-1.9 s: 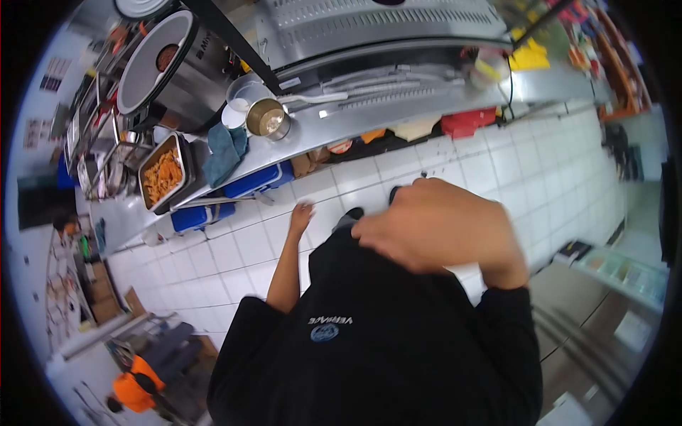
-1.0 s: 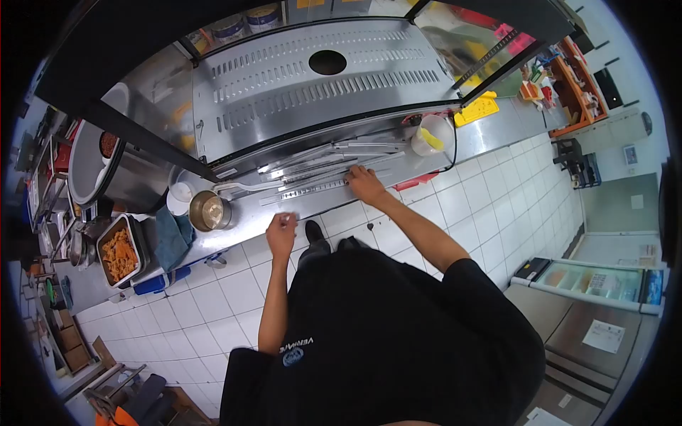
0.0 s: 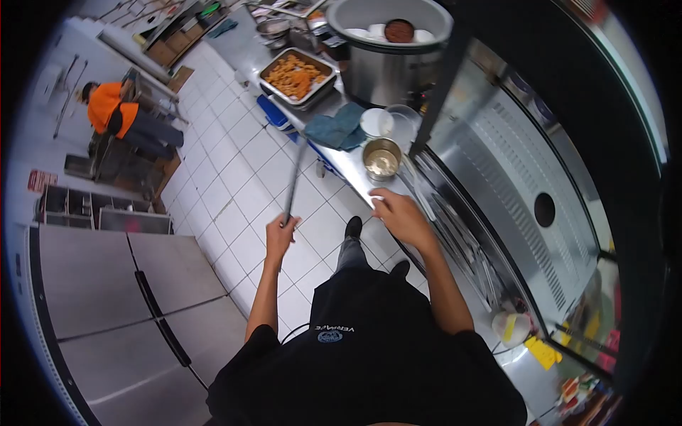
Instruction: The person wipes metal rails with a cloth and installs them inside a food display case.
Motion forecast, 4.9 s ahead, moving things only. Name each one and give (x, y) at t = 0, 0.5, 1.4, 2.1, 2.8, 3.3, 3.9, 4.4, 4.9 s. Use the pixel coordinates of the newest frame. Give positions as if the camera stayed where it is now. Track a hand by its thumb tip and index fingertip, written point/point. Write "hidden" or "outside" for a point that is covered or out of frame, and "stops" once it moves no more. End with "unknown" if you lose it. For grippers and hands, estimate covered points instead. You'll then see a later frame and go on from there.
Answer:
slotted metal rail: (291, 194) (236, 139) (269, 116) (223, 119) (187, 114) (175, 127) (143, 127) (170, 96) (202, 45)
blue cloth: (337, 129) (322, 127) (282, 91) (327, 13) (222, 121) (256, 129) (323, 146) (332, 132) (337, 140)
left hand: (298, 215)/(295, 227) (212, 133)/(239, 136) (239, 117)/(251, 116) (194, 128)/(212, 141) (125, 95)/(150, 87) (89, 120)/(112, 116) (71, 149)/(89, 138) (89, 122)/(111, 117) (132, 40)/(161, 20)
right hand: (375, 207)/(372, 196) (318, 125)/(323, 119) (249, 95)/(259, 85) (280, 9)/(292, 6) (181, 115)/(191, 115) (215, 134)/(210, 124) (285, 137)/(290, 133) (291, 73)/(296, 73) (245, 47)/(248, 33)

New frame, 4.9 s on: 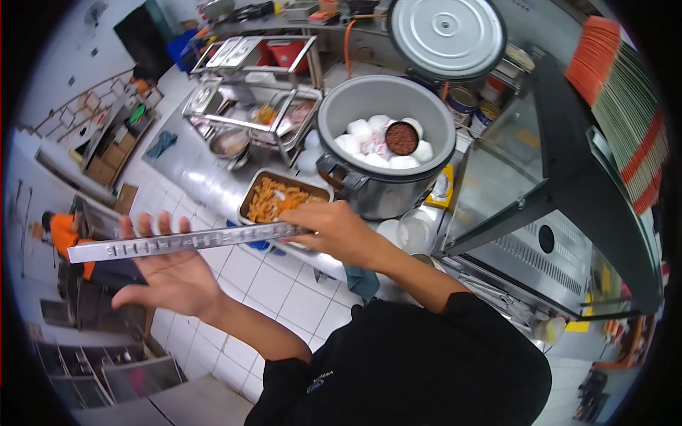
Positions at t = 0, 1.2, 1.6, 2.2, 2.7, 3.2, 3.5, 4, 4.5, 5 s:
slotted metal rail: (202, 239) (212, 269) (197, 302) (390, 308) (560, 317) (595, 269) (602, 264) (612, 258) stops
round rice cooker lid: (447, 32) (424, 31) (400, 99) (396, 129) stops
left hand: (108, 302)/(128, 232) (165, 257)/(189, 237) (164, 279)/(191, 263) (365, 313)/(391, 295) (476, 320)/(475, 314) (444, 341)/(441, 343) (395, 385)/(397, 389) (404, 387)/(405, 390) stops
right hand: (291, 248)/(282, 220) (496, 44)/(499, 45) (455, 124)/(465, 104) (391, 332)/(392, 303) (556, 314)/(555, 314) (602, 265)/(601, 265) (607, 262)/(607, 262) (616, 255)/(616, 255) stops

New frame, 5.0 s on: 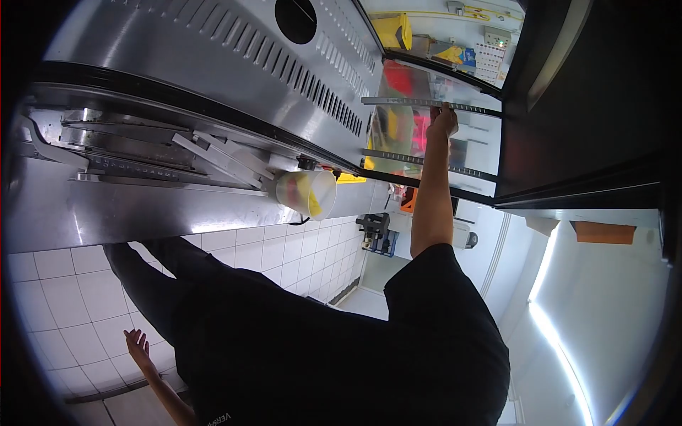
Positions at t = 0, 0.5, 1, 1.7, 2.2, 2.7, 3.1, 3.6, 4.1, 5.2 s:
slotted metal rail: (433, 103) (438, 99) (438, 101) (438, 102) (449, 113) stops
slotted metal rail: hidden hidden hidden hidden hidden (165, 179) (165, 179) (183, 194) (177, 197) (144, 220)
left hand: (124, 332)/(132, 329) (124, 334)/(133, 330) (125, 329)/(133, 326) (122, 334)/(130, 329) (48, 336)/(43, 331) unknown
right hand: (446, 102)/(444, 103) (449, 97)/(448, 100) (448, 99)/(446, 102) (441, 101)/(439, 103) (343, 151)/(334, 135) (163, 196)/(166, 174) (167, 198)/(168, 185) (176, 214)/(163, 196) (176, 209)/(164, 196) (157, 255)/(149, 229)

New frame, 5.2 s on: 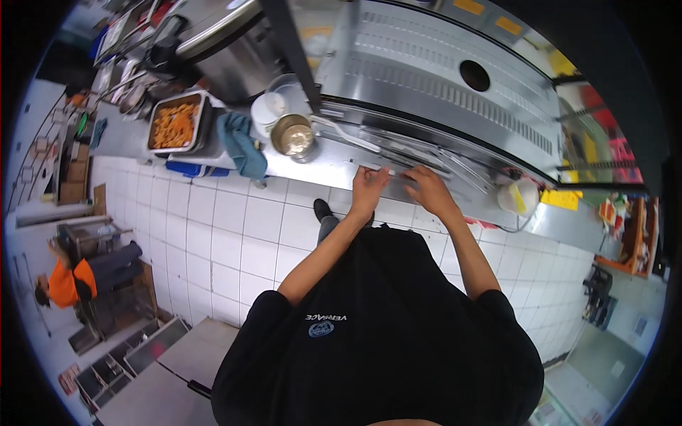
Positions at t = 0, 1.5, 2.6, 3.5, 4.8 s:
slotted metal rail: (403, 177) (158, 163) (134, 193) (154, 171) (97, 212)
blue cloth: (242, 145) (159, 164) (124, 189) (119, 121) (118, 212)
left hand: (382, 169)/(376, 167) (117, 173)/(116, 168) (65, 193)/(71, 180) (169, 202)/(187, 209) (40, 204)/(52, 188)
right hand: (407, 186)/(406, 173) (129, 156)/(134, 143) (93, 198)/(99, 178) (87, 81)/(98, 87) (88, 209)/(95, 193)

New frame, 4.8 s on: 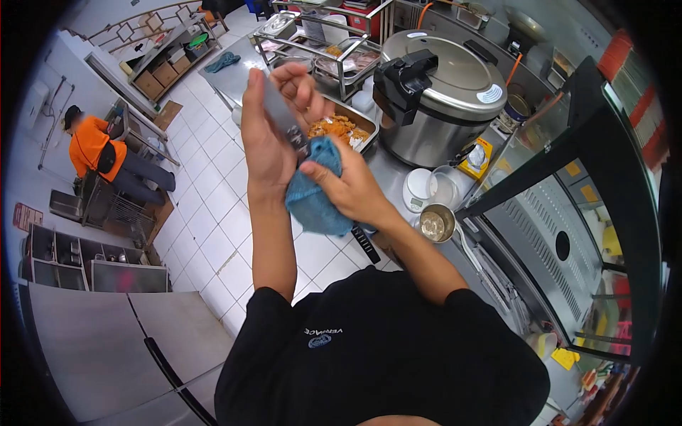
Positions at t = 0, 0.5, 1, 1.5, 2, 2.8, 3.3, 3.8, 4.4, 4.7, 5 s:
slotted metal rail: (314, 176) (263, 189) (140, 197) (339, 184) (547, 271) (557, 196) (547, 172) (538, 168) hidden hidden hidden
blue cloth: (317, 192) (328, 221) (389, 238) (444, 268) (506, 321) (449, 334) (389, 344) (392, 346) stops
left hand: (250, 73)/(293, 83) (113, 109)/(149, 139) (25, 238)/(45, 240) (257, 42)/(280, 84) (511, 275)/(524, 260) (444, 324)/(443, 330) (379, 343)/(385, 348) (384, 347)/(390, 351) stops
right hand: (308, 162)/(316, 150) (309, 225)/(318, 201) (376, 221)/(383, 223) (424, 242)/(423, 221) (510, 297)/(510, 290) (547, 208)/(547, 208) (548, 161)/(548, 160) (543, 153)/(543, 153) (539, 140)/(540, 139) (535, 134)/(538, 132) (533, 132)/(535, 129)

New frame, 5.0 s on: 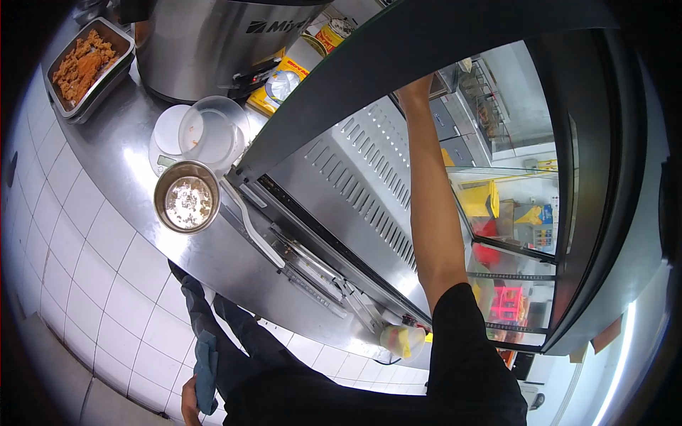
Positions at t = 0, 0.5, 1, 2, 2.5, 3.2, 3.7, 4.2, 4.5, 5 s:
slotted metal rail: (311, 290) hidden hidden (305, 291) (317, 300) (315, 301) (311, 299) (361, 315) (446, 344) (458, 361)
blue cloth: (206, 370) (198, 361) (342, 313) (338, 369) (340, 357) (340, 356) (357, 362) (401, 372) (462, 383) (448, 415)
left hand: (193, 376)/(204, 376) (191, 361)/(191, 365) (250, 323)/(252, 298) (279, 284)/(284, 280) (288, 288)/(303, 283) (300, 301)/(315, 295) (295, 302)/(308, 280) (347, 334)/(348, 314) (432, 383)/(413, 385) (397, 416)/(402, 396)
right hand: (395, 39)/(401, 38) (273, 291)/(265, 267) (391, 306)/(364, 291) (350, 354)/(339, 351) (357, 341)/(367, 333) (348, 341)/(359, 330) (374, 351)/(377, 343) (435, 363)/(431, 349) (481, 384)/(481, 362) (474, 397)/(466, 386)

